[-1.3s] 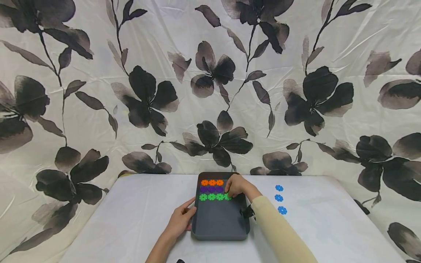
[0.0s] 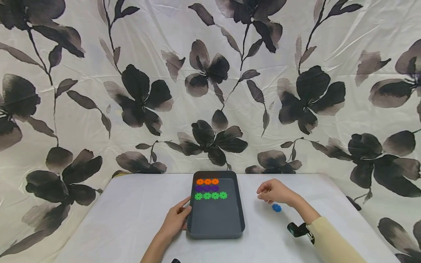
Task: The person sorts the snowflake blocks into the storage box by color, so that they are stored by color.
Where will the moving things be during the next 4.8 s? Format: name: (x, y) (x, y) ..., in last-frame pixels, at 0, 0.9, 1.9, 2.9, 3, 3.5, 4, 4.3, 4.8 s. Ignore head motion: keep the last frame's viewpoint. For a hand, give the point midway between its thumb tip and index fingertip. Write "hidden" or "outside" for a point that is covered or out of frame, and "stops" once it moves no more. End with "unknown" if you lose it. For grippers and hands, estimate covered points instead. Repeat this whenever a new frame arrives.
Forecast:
blue snowflake block: (276, 207) (275, 207) (263, 202) (219, 197) (216, 196) (210, 194) (203, 197) (200, 202) (199, 204)
right hand: (251, 194) (267, 207) (256, 200) (213, 193) (210, 193) (205, 190) (198, 194) (196, 198) (195, 200)

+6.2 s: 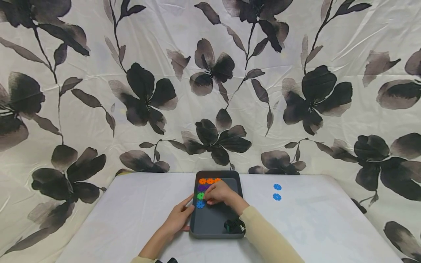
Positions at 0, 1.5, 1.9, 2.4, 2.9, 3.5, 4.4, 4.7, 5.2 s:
blue snowflake block: (277, 197) (277, 197) (277, 196) (276, 196) (266, 196) (242, 192) (220, 195) (218, 195) (214, 197)
right hand: (198, 196) (267, 190) (270, 194) (270, 196) (259, 191) (236, 186) (214, 190) (211, 190) (207, 192)

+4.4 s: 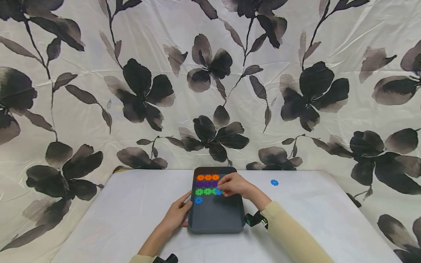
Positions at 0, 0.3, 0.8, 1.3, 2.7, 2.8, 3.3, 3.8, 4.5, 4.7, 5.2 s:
blue snowflake block: (218, 191) (216, 191) (212, 193) (209, 198) (206, 195) stops
right hand: (212, 186) (209, 186) (205, 189) (204, 193) (203, 192) (203, 192) (203, 192) (206, 186) (223, 173) (230, 171) (247, 172)

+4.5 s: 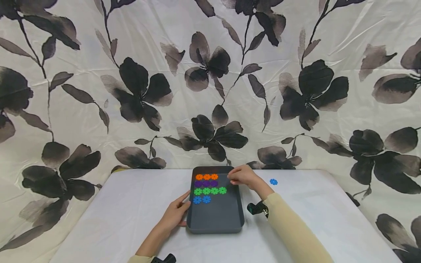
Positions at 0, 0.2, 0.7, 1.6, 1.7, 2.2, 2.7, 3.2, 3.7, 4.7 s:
blue snowflake block: (274, 182) (274, 182) (273, 182) (273, 181) (273, 181) (273, 182) (272, 182) (260, 183) (248, 185) (223, 193)
right hand: (222, 175) (229, 173) (247, 174) (266, 180) (267, 180) (267, 181) (267, 181) (254, 179) (242, 181) (217, 188)

